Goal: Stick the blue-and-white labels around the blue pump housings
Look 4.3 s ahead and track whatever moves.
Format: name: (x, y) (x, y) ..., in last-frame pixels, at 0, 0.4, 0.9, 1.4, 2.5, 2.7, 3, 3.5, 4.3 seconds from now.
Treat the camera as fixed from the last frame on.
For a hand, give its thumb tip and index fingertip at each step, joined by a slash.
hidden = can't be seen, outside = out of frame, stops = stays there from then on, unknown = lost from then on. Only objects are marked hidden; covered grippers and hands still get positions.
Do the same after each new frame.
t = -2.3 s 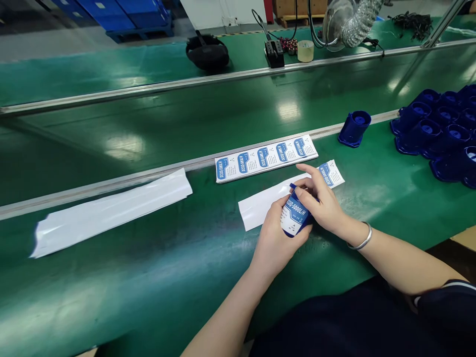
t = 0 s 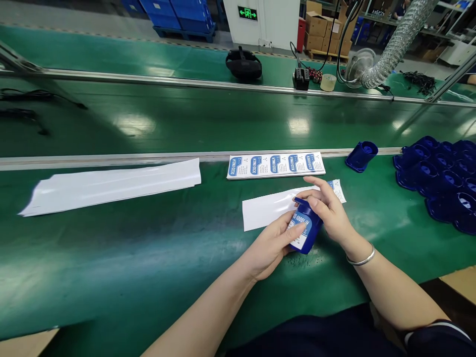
blue pump housing: (305, 226) (309, 217) (247, 199) (139, 207) (118, 199) stops
blue-and-white label: (336, 190) (336, 190) hidden hidden (355, 169) (345, 171) (340, 174) (332, 180) (325, 179)
white label backing strip: (277, 207) (277, 207) (277, 207) (284, 207) (124, 117) (75, 159) (139, 181) (157, 182) (163, 182)
stack of white backing strips: (113, 185) (113, 185) (113, 185) (113, 185) (113, 185) (113, 185) (113, 185) (153, 175) (167, 162)
left hand: (308, 223)/(312, 208) (319, 244)/(307, 201) (263, 200)/(242, 181) (153, 200)/(94, 191) (194, 143)/(191, 113) (168, 171)/(160, 152) (127, 170)/(133, 163) (101, 209)/(73, 179) (112, 179)/(105, 154)
right hand: (309, 197)/(307, 180) (314, 188)/(312, 178) (318, 188)/(312, 179) (315, 189)/(310, 178) (364, 165)/(364, 168) (354, 168)/(352, 171) (349, 171)/(348, 173) (339, 176)/(340, 178) (334, 175)/(332, 179)

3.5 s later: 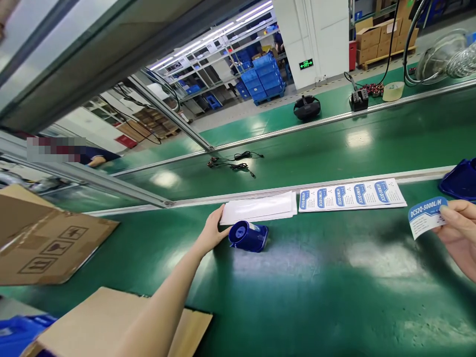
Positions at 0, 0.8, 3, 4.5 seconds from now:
blue pump housing: (461, 181) (461, 181) (461, 181) (345, 231)
blue-and-white label: (427, 216) (412, 217) (448, 190) (406, 224)
left hand: (235, 226)/(225, 206) (239, 208)/(236, 191) (334, 200)/(337, 181) (340, 226)/(348, 219)
right hand: (439, 211)/(439, 211) (430, 210)/(425, 213) outside/(475, 192) (421, 224)/(414, 212)

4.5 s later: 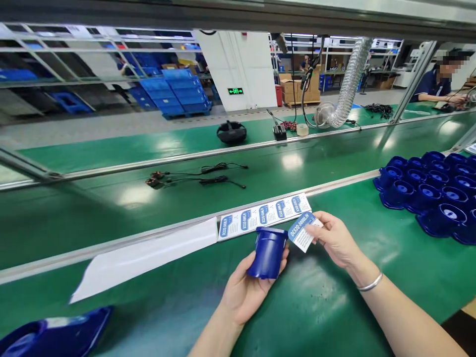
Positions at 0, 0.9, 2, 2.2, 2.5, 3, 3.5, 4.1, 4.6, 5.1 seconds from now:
blue pump housing: (268, 253) (264, 267) (267, 266) (267, 266) (268, 266) (269, 267) (267, 266) (263, 265) (268, 269) (268, 279)
blue-and-white label: (303, 231) (291, 260) (289, 261) (288, 262) (287, 262) (288, 262) (286, 262) (281, 266) (281, 272) (274, 286)
left hand: (260, 249)/(272, 241) (266, 267)/(257, 242) (266, 264)/(264, 246) (265, 264)/(264, 246) (265, 265)/(259, 246) (265, 265)/(260, 247) (273, 266)/(267, 249) (265, 265)/(265, 249) (267, 269)/(272, 256) (255, 283)/(269, 267)
right hand: (306, 228)/(308, 221) (283, 268)/(294, 259) (280, 269)/(291, 262) (279, 268)/(291, 262) (279, 268)/(290, 262) (278, 269)/(290, 261) (278, 267)/(286, 263) (284, 258)/(291, 256) (291, 257)/(306, 276) (286, 265)/(301, 283)

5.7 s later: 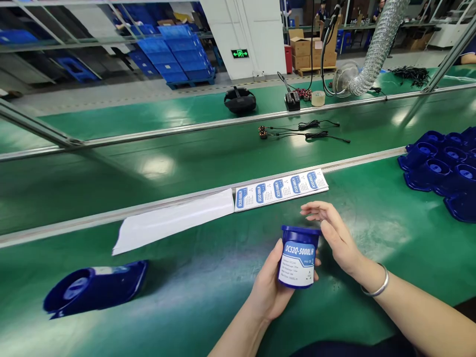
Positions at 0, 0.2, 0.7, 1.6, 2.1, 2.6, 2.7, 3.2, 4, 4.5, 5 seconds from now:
blue pump housing: (299, 256) (300, 262) (305, 266) (301, 262) (305, 258) (306, 257) (306, 257) (307, 253) (305, 249) (309, 243) (311, 244)
blue-and-white label: (297, 263) (298, 273) (303, 274) (300, 268) (303, 264) (306, 266) (306, 266) (305, 261) (304, 256) (306, 249) (309, 251)
left hand: (284, 238)/(308, 240) (289, 240)/(311, 250) (298, 242)/(316, 253) (324, 265)/(313, 245) (296, 237)/(309, 243) (307, 245)/(314, 242) (313, 251)/(314, 245) (313, 248)/(313, 240) (324, 261)/(309, 242) (297, 238)/(306, 231) (297, 239)/(307, 234)
right hand: (322, 223)/(307, 208) (318, 236)/(293, 222) (314, 236)/(297, 215) (302, 240)/(294, 216) (312, 229)/(303, 207) (308, 229)/(305, 203) (307, 229)/(305, 204) (308, 225)/(308, 201) (305, 227)/(313, 195) (313, 215)/(313, 194) (317, 217)/(314, 194)

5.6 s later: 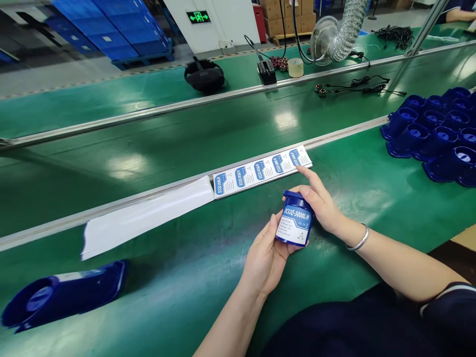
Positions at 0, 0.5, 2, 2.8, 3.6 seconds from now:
blue pump housing: (295, 219) (294, 221) (279, 217) (288, 211) (232, 226)
blue-and-white label: (294, 225) (293, 227) (274, 221) (284, 214) hidden
left hand: (276, 215)/(292, 212) (282, 216)/(290, 212) (292, 221)/(273, 209) (290, 225)/(278, 203) (245, 229)/(220, 212)
right hand: (298, 189)/(297, 169) (292, 194)/(294, 169) (288, 200)/(293, 179) (295, 187)/(296, 178) (294, 193)/(292, 184)

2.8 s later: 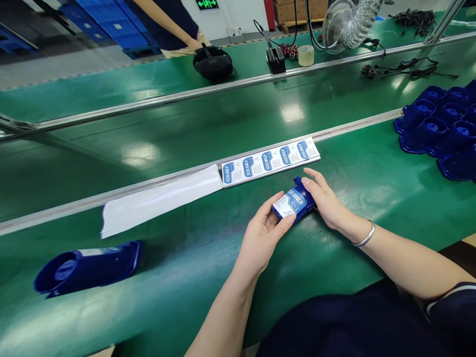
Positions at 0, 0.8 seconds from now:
blue pump housing: (295, 202) (239, 213)
left hand: (296, 215)/(284, 194) (251, 217)/(228, 200)

